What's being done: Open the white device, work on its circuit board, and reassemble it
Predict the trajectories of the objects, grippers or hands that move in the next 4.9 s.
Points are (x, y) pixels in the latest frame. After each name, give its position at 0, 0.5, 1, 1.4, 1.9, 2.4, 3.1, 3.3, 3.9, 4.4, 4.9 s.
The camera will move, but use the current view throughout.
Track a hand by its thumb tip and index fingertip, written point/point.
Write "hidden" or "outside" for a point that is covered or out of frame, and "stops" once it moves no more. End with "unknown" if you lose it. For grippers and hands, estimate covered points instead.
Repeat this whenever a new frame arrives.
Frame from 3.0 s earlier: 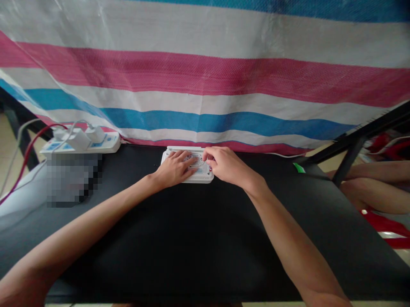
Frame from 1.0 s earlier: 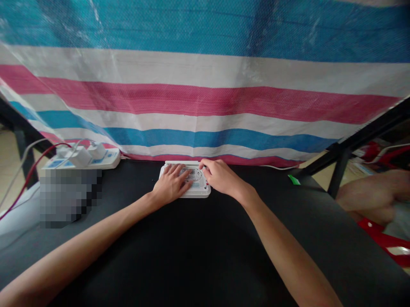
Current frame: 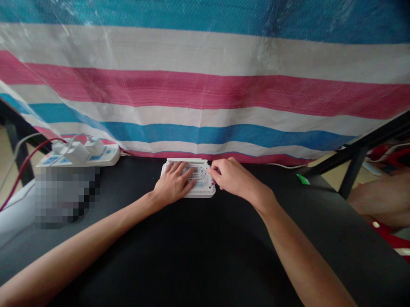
right hand: (210, 171)/(212, 179) (214, 175)/(210, 180) (217, 175)/(206, 176) (214, 168)/(204, 169) (214, 170)/(203, 168) (213, 169)/(206, 172) (215, 171)/(207, 174) (216, 173)/(205, 173) (215, 174)/(204, 172) (213, 173)/(208, 179) (213, 168)/(206, 174)

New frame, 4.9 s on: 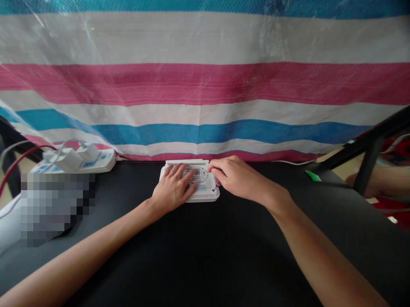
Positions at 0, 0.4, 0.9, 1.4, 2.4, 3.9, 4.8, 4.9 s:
right hand: (215, 169)/(207, 176) (216, 172)/(207, 177) (216, 169)/(213, 180) (211, 175)/(210, 181) (216, 176)/(213, 177) (215, 170)/(205, 172) (215, 173)/(201, 167) (215, 171)/(204, 168)

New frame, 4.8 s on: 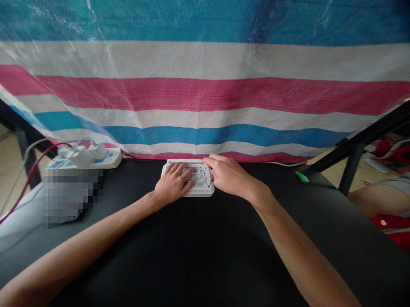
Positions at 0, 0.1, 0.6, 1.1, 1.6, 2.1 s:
purple-handled screwdriver: (212, 174) (211, 172) (210, 171) (214, 171) (214, 172) (218, 166)
right hand: (210, 171)/(198, 165) (210, 169)/(201, 167) (211, 169)/(200, 168) (212, 171)/(199, 169) (202, 178)/(207, 183) (205, 169)/(207, 174)

